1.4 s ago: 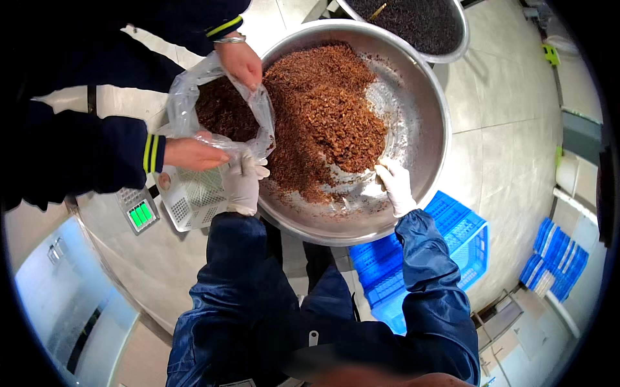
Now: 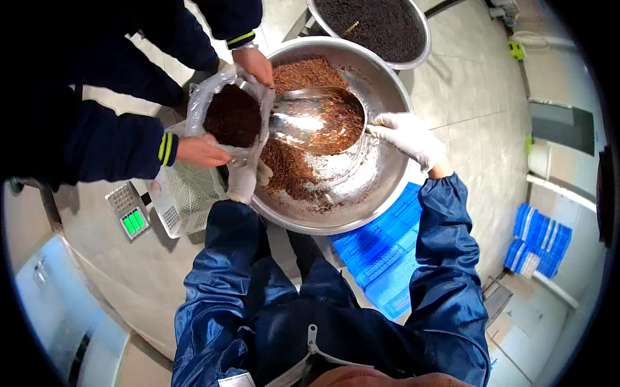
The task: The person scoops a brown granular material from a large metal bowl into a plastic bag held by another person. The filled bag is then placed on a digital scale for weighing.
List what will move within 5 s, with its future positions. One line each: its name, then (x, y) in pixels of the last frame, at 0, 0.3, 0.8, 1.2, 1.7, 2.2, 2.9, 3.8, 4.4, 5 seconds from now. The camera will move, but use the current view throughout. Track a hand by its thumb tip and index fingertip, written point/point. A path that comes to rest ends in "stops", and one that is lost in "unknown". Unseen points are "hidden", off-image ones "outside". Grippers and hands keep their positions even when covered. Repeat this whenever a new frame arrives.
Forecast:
metal scoop: (320, 120) (378, 133) (347, 101) (306, 104) (275, 132) (309, 141) (302, 132) (258, 88) (366, 144) (283, 141)
clear plastic bag: (231, 114) (221, 120) (221, 120) (221, 120) (221, 120) (220, 122) (230, 114) (238, 108) (213, 117) (213, 117)
left hand: (256, 147)/(265, 165) (238, 176)/(227, 172) (231, 164)/(217, 154) (228, 164)/(214, 155) (231, 163)/(224, 159) (232, 173)/(236, 170) (256, 150)/(263, 147) (260, 141)/(262, 150) (230, 176)/(215, 177) (230, 178)/(224, 176)
right hand: (372, 129)/(376, 129) (391, 154)/(395, 155) (352, 117)/(355, 119) (330, 117)/(333, 118) (299, 149)/(301, 149) (335, 162)/(336, 164) (350, 151)/(351, 160) (297, 70)/(308, 60) (369, 166)/(372, 169) (303, 157)/(306, 158)

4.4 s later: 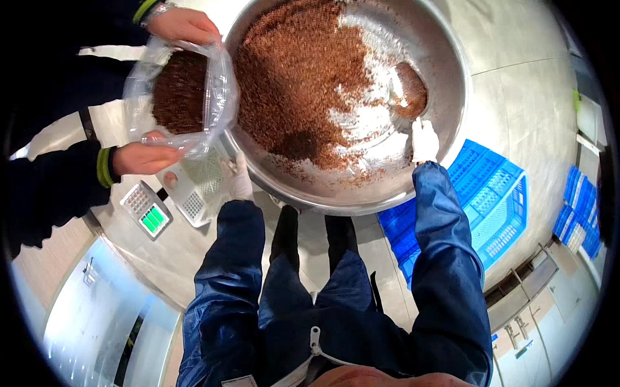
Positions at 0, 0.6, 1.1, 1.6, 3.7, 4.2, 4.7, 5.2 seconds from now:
metal scoop: (408, 92) (298, 101) (274, 118) (328, 109) (160, 38) (399, 111) (384, 153) (377, 162)
clear plastic bag: (182, 94) (182, 94) (182, 94) (188, 92) (118, 147) (118, 293) stops
left hand: (236, 156)/(223, 158) (236, 158)/(232, 156) (237, 158)/(231, 157) (201, 153)/(203, 142) (238, 100)/(231, 107) (319, 158)/(312, 134) (264, 237)/(266, 233) (245, 251)/(253, 250)
right hand: (415, 122)/(419, 125) (326, 117)/(331, 117) (311, 132)/(312, 139) (363, 135)/(361, 142) outside (416, 147)/(418, 153) (401, 172)/(404, 171) (398, 174)/(403, 176)

